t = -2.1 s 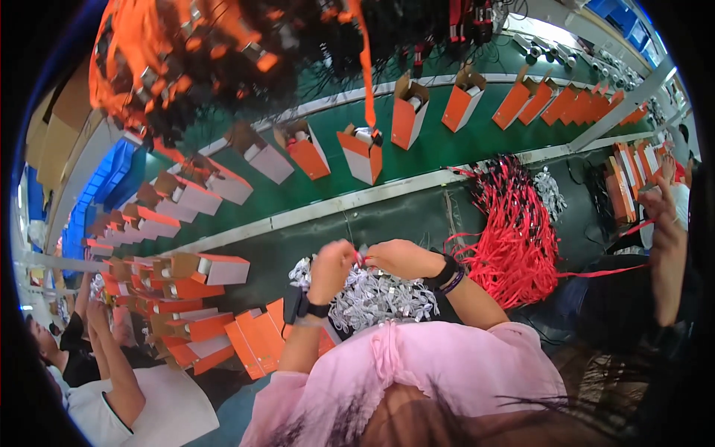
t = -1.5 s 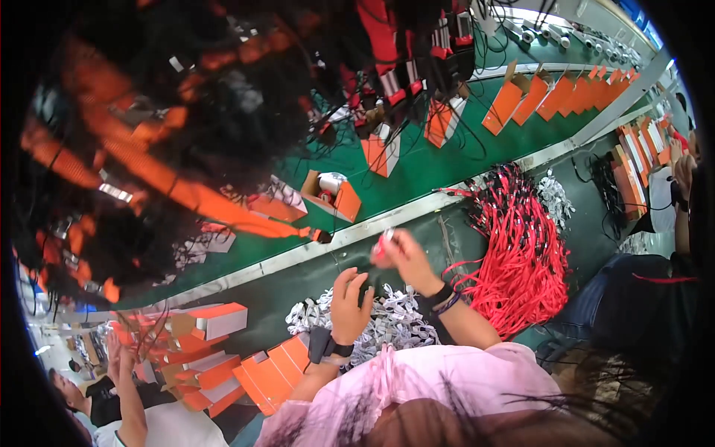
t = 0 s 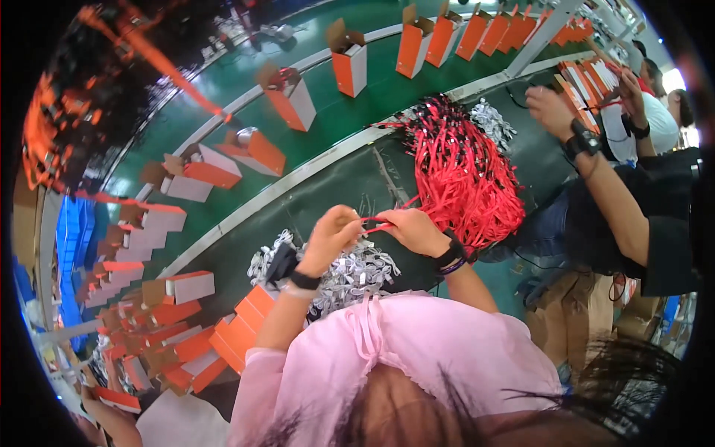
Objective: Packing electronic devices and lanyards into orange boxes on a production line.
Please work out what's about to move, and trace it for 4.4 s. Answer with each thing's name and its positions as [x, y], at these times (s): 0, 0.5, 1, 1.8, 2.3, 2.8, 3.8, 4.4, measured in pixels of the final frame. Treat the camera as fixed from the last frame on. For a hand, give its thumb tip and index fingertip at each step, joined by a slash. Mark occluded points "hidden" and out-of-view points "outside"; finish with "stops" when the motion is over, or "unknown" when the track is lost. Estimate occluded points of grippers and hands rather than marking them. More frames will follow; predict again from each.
red lanyard and white cable bundle: [371, 225] [314, 271] [251, 259] [269, 252] [327, 180] [334, 42] hidden hidden
red lanyard and white cable bundle: hidden hidden hidden hidden hidden hidden [365, 211] [417, 231]
left hand: [358, 225]/[356, 224] [337, 280]/[338, 270] [252, 262]/[248, 259] [279, 254]/[276, 251] [325, 215]/[326, 201] [325, 242]/[329, 230] [368, 223]/[366, 212] [410, 231]/[410, 227]
right hand: [384, 230]/[378, 209] [312, 280]/[286, 272] [258, 261]/[253, 257] [280, 249]/[275, 243] [335, 169]/[328, 166] [329, 40]/[327, 36] [407, 192]/[404, 187] [427, 254]/[427, 242]

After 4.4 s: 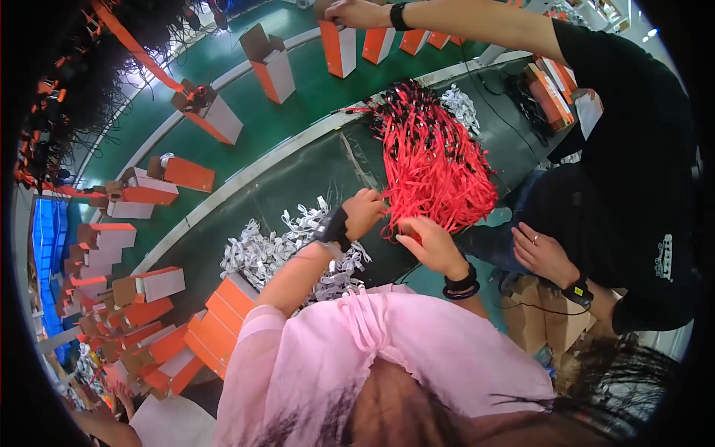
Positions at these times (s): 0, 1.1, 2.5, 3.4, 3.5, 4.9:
red lanyard and white cable bundle: [388, 217] [231, 251] [334, 150] hidden hidden hidden
red lanyard and white cable bundle: hidden hidden hidden [327, 207] [328, 205] [253, 250]
left hand: [381, 218]/[381, 213] [223, 261]/[221, 257] [303, 245]/[305, 230] [332, 227]/[333, 216] [342, 223]/[343, 213] [259, 267]/[259, 265]
right hand: [398, 240]/[399, 228] [245, 244]/[252, 241] [331, 146]/[328, 150] [403, 143]/[396, 134] [405, 161]/[397, 154] [252, 238]/[236, 227]

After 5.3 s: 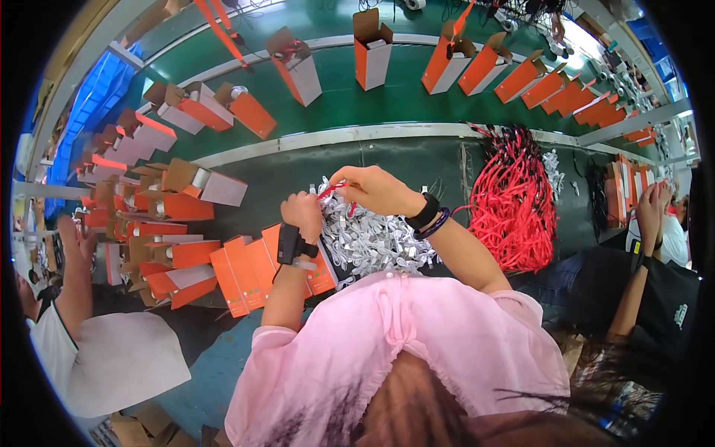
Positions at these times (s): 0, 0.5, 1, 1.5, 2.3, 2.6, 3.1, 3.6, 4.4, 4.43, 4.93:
red lanyard and white cable bundle: [331, 193] [359, 194] [404, 193] [439, 163] [495, 130] [490, 131] [493, 134] [556, 75] hidden hidden hidden
left hand: [314, 199]/[313, 201] [347, 204]/[357, 199] [396, 196]/[401, 194] [423, 184]/[433, 168] [381, 205]/[385, 202] [382, 206]/[387, 203] [382, 209]/[388, 207] [379, 212]/[385, 210] [382, 216]/[387, 212] [383, 217]/[387, 213] [452, 223]/[449, 213]
right hand: [343, 192]/[336, 184] [353, 180]/[344, 175] [409, 186]/[403, 174] [446, 163]/[438, 158] [502, 131]/[498, 129] [496, 132]/[492, 131] [497, 133]/[494, 132] [552, 73]/[556, 72] [544, 81]/[543, 82] [543, 89]/[543, 89] [458, 289]/[454, 283]

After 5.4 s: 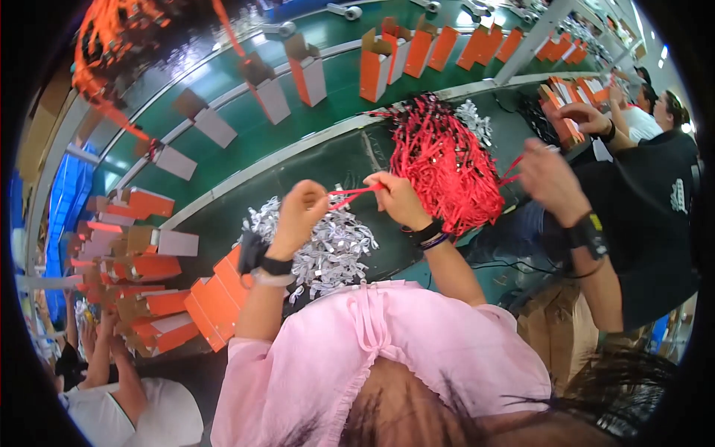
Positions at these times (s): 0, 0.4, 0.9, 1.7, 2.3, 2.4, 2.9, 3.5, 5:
red lanyard and white cable bundle: [350, 194] [304, 246] [272, 224] [272, 229] [247, 254] [249, 258] [214, 256] [156, 240] [194, 237]
orange and white product box: [170, 242] [170, 242] [170, 242] [170, 242] [170, 242] [170, 242] [170, 242] [167, 245] [196, 236]
left hand: [329, 201]/[325, 201] [333, 272]/[338, 257] [261, 230]/[257, 228] [289, 249]/[302, 251] [245, 261]/[251, 251] [249, 261]/[255, 253] [220, 265]/[210, 259] [167, 251]/[158, 250] [201, 248]/[180, 240]
right hand: [372, 193]/[369, 177] [279, 232]/[265, 225] [285, 219]/[278, 212] [266, 200]/[261, 201] [270, 258]/[257, 249] [268, 265]/[249, 255] [204, 249]/[209, 247] [161, 240]/[156, 237] [188, 240]/[172, 231]

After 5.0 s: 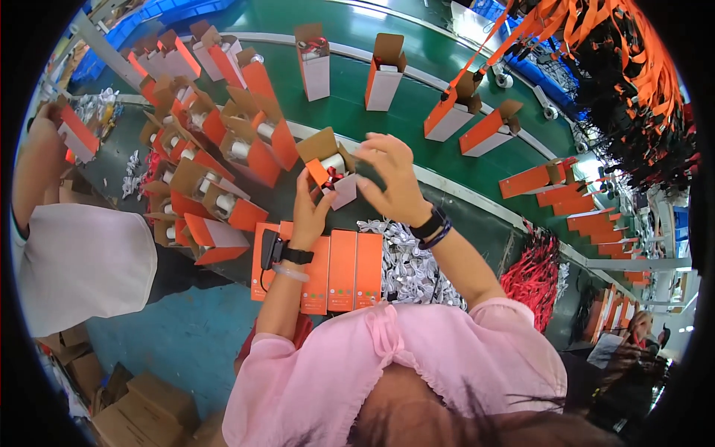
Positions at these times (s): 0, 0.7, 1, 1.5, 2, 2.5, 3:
red lanyard and white cable bundle: [333, 178] [354, 189] [355, 184] [352, 195] hidden hidden hidden
orange and white product box: [333, 177] [347, 180] [348, 187] [350, 189] [349, 198] stops
left hand: [332, 195]/[313, 164] [350, 201]/[330, 173] [353, 206]/[334, 176] [337, 186]/[330, 165] [341, 202]/[348, 193] [348, 208]/[351, 187] [350, 204]/[350, 187]
right hand: [356, 193]/[348, 167] [355, 206]/[359, 197] [364, 200]/[360, 190] [368, 173]/[360, 155] [366, 196]/[355, 189] [362, 207]/[354, 178] [363, 202]/[352, 183]

